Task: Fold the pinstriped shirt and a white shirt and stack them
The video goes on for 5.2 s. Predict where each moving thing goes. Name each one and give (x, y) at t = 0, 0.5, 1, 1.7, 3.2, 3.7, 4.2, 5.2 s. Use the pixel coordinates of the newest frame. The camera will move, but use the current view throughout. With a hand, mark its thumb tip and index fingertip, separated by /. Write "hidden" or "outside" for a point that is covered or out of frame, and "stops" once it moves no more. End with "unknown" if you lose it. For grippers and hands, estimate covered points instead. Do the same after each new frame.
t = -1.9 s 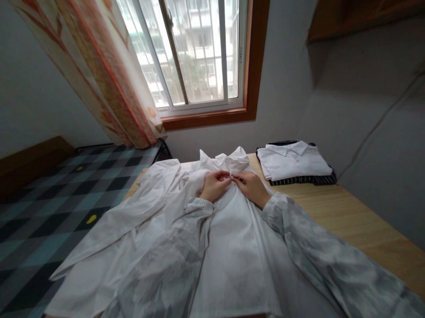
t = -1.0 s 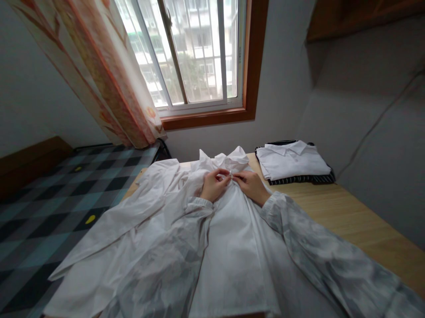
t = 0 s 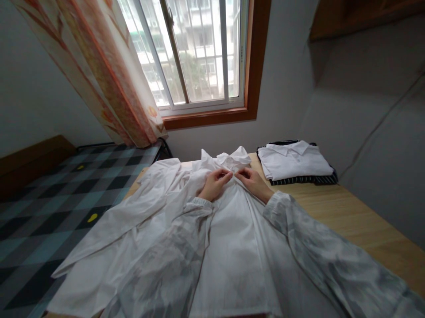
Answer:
white button-up shirt: (220, 227) (219, 227) (214, 218) stops
left hand: (235, 174)/(232, 178) (213, 202)/(215, 192) (220, 196)/(221, 187) (222, 184)/(222, 186) (232, 187)/(230, 188) (234, 186)/(232, 188) (235, 182)/(233, 185) (234, 182)/(232, 186)
right hand: (235, 174)/(236, 175) (254, 204)/(244, 185) (250, 196)/(241, 183) (248, 173)/(249, 176) (234, 180)/(234, 182) stops

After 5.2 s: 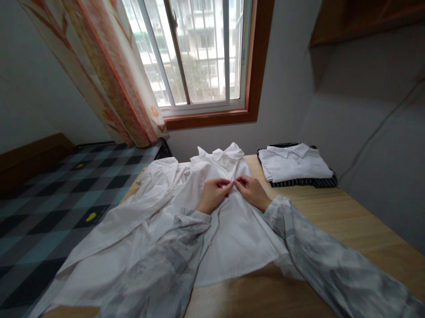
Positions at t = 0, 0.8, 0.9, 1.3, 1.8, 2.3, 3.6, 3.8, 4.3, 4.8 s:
left hand: (235, 183)/(233, 187) (231, 187)/(231, 188) (230, 186)/(231, 187) (232, 185)/(232, 188) (232, 185)/(232, 186) (233, 183)/(232, 185) (236, 184)/(234, 186) (233, 187)/(233, 188) (232, 186)/(231, 189) (231, 200)/(224, 193)
right hand: (234, 182)/(234, 186) (232, 185)/(233, 186) (232, 186)/(233, 186) (233, 186)/(234, 186) (234, 183)/(235, 184) (235, 183)/(235, 186) (236, 184)/(240, 190) (235, 185)/(236, 190) (235, 185)/(236, 190) (245, 188)/(244, 180)

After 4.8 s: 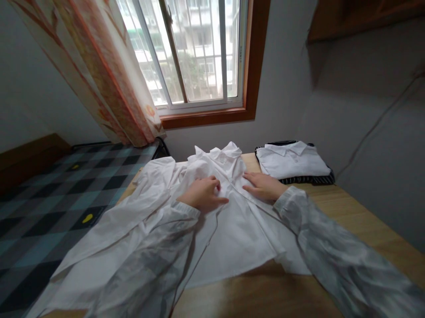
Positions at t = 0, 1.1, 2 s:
white button-up shirt: (212, 216) (200, 199) (200, 200)
left hand: (229, 199)/(222, 192) (229, 179)/(221, 187) (231, 185)/(228, 191)
right hand: (243, 187)/(242, 179) (243, 173)/(245, 177) (232, 184)/(232, 184)

